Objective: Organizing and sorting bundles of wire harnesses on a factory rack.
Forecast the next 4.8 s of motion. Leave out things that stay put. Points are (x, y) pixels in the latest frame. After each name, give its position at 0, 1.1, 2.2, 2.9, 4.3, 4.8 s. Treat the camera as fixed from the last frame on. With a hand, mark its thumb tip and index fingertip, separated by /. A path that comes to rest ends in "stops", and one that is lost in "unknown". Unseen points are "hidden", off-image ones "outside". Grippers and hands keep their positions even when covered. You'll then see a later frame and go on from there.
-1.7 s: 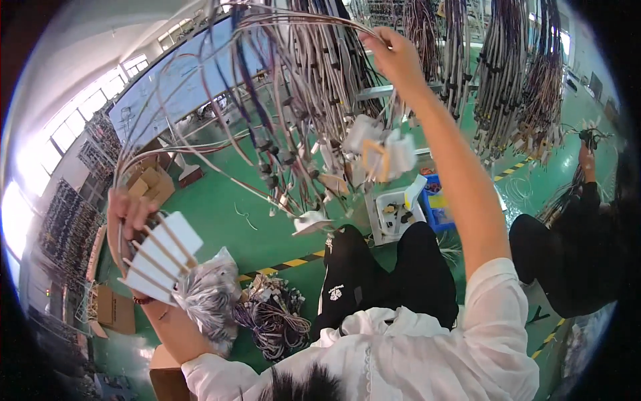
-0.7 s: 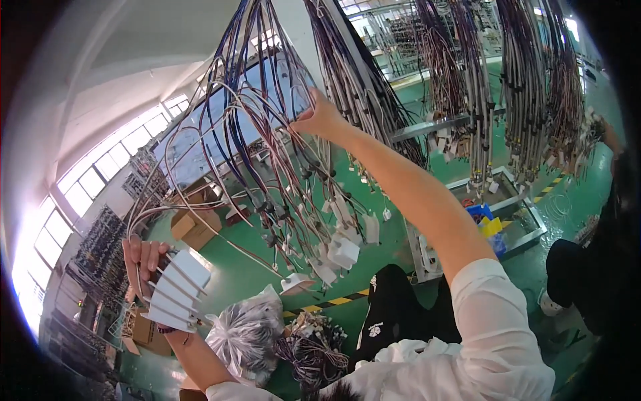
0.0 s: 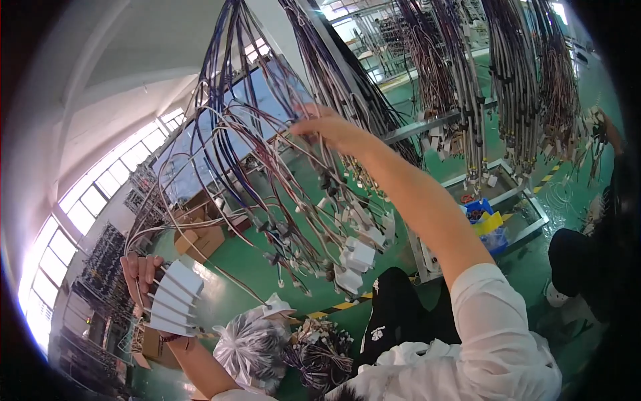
bundle of red-and-white wire harnesses with white plastic housings: (174, 297) (162, 294) (171, 297) (188, 293) (217, 296) (222, 299)
left hand: (121, 258)/(133, 276) (147, 258)/(154, 249) (123, 258)/(134, 276) (144, 257)/(150, 272) (190, 248)/(197, 266) (200, 254)/(209, 269)
right hand: (296, 128)/(295, 111) (453, 64)/(452, 43) (261, 116)/(254, 108) (303, 115)/(307, 125) (405, 136)/(398, 132) (406, 153)/(403, 144)

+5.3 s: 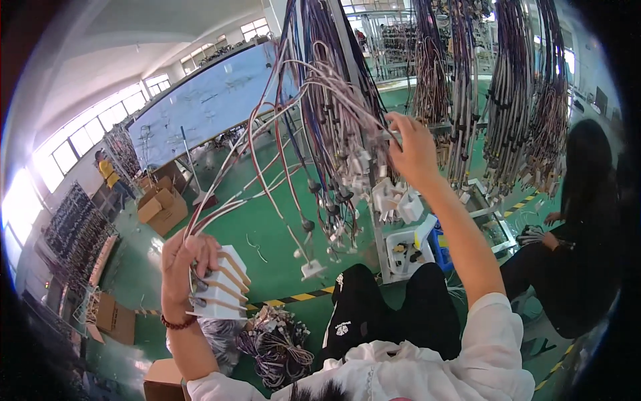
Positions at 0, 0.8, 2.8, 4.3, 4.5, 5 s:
bundle of red-and-white wire harnesses with white plastic housings: (218, 283) (223, 290) (206, 261) (215, 272) (217, 272) (215, 263)
left hand: (189, 235)/(205, 251) (184, 235)/(194, 260) (149, 190)/(161, 223) (143, 218)/(164, 245) (144, 215)/(170, 242) (144, 199)/(172, 233)
right hand: (394, 141)/(390, 117) (279, 130)/(293, 108) (334, 135)/(337, 95) (304, 69)/(312, 70) (309, 70)/(317, 66) (320, 67)/(331, 70)

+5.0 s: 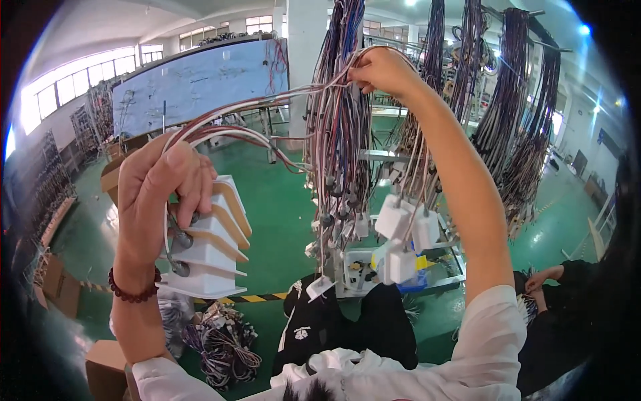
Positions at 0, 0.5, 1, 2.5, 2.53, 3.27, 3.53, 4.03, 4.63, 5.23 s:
bundle of red-and-white wire harnesses with white plastic housings: (208, 239) (209, 237) (195, 228) (188, 220) (188, 225) (219, 224) (250, 237) (253, 239) (239, 239) (251, 230)
left hand: (172, 137)/(187, 188) (170, 140)/(188, 186) (141, 127)/(150, 171) (151, 137)/(153, 172) (153, 141)/(154, 175) (192, 141)/(190, 175) (225, 163)/(221, 197) (220, 172)/(218, 206) (202, 173)/(209, 202) (199, 163)/(201, 199)
right hand: (348, 76)/(355, 82) (349, 67)/(345, 68) (364, 70)/(358, 61) (372, 167)/(375, 163) (373, 169)/(377, 165) (377, 138)/(383, 149) (340, 147)/(349, 140) (366, 79)/(357, 82) (383, 78)/(382, 76) (389, 67)/(380, 82)

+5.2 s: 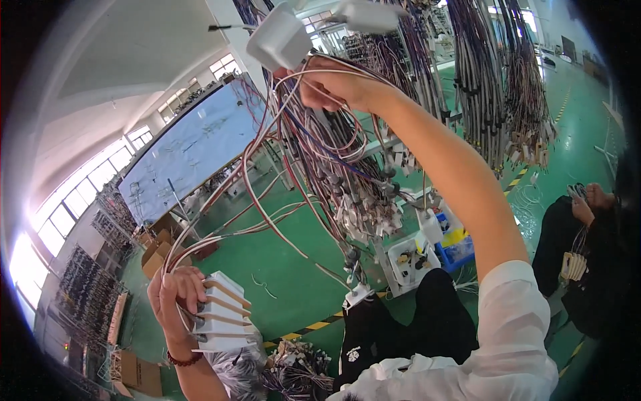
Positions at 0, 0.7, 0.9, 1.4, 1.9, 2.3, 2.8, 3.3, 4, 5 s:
bundle of red-and-white wire harnesses with white plastic housings: (221, 313) (223, 315) (222, 313) (236, 327) (222, 340) (145, 335) (170, 329) (181, 337) (173, 337) (141, 308)
left hand: (164, 274)/(183, 296) (164, 275)/(183, 295) (164, 275)/(183, 292) (177, 286)/(194, 305) (145, 294)/(160, 319) (88, 288)/(90, 303) (98, 288)/(106, 305) (105, 292)/(120, 316) (102, 300)/(113, 322) (89, 291)/(92, 291)
right hand: (296, 76)/(299, 96) (341, 118)/(342, 120) (311, 113)/(305, 109) (370, 208)/(374, 187) (354, 179)/(352, 176) (322, 209)/(318, 191) (352, 166)/(347, 160) (350, 192)/(345, 172) (283, 135)/(279, 137) (354, 122)/(357, 118)

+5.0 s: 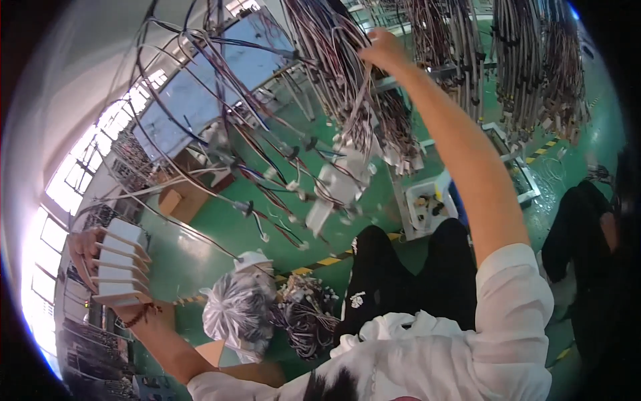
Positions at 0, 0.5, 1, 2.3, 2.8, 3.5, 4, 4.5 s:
bundle of red-and-white wire harnesses with white plastic housings: (121, 264) (129, 265) (122, 281) (145, 263) (151, 273) (145, 274) (156, 279) (160, 276)
left hand: (81, 253)/(83, 253) (99, 239)/(99, 242) (80, 254)/(84, 264) (99, 226)/(105, 243) (94, 238)/(105, 256) (97, 231)/(111, 249) (96, 242)/(114, 263) (105, 240)/(121, 257)
right hand: (364, 49)/(368, 45) (452, 99)/(451, 102) (393, 96)/(399, 82) (339, 51)/(338, 42) (278, 109)/(274, 105) (328, 48)/(327, 57) (261, 76)/(261, 66) (232, 38)/(226, 26)

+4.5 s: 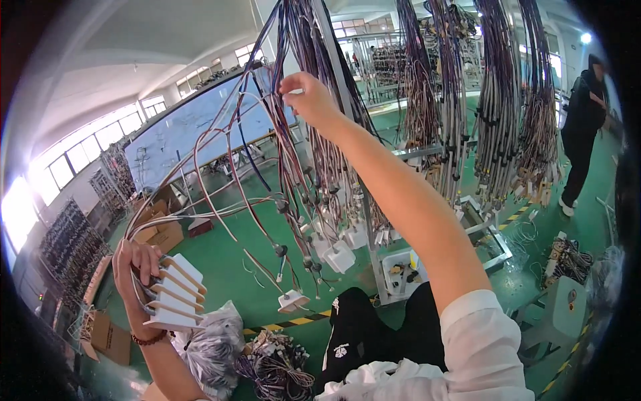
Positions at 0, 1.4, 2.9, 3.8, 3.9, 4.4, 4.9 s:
bundle of red-and-white wire harnesses with white plastic housings: (176, 293) (175, 287) (208, 295) (207, 292) (207, 295) (223, 299) (239, 291)
left hand: (123, 240)/(135, 263) (133, 233)/(141, 253) (198, 250)/(202, 267) (177, 243)/(183, 262) (182, 247)/(187, 266) (218, 251)/(222, 268) (231, 244)/(232, 259)
right hand: (284, 96)/(280, 83) (324, 182)/(324, 187) (314, 99)/(311, 115) (298, 86)/(260, 97) (305, 74)/(264, 88) (292, 140)/(274, 135) (353, 93)/(361, 95)

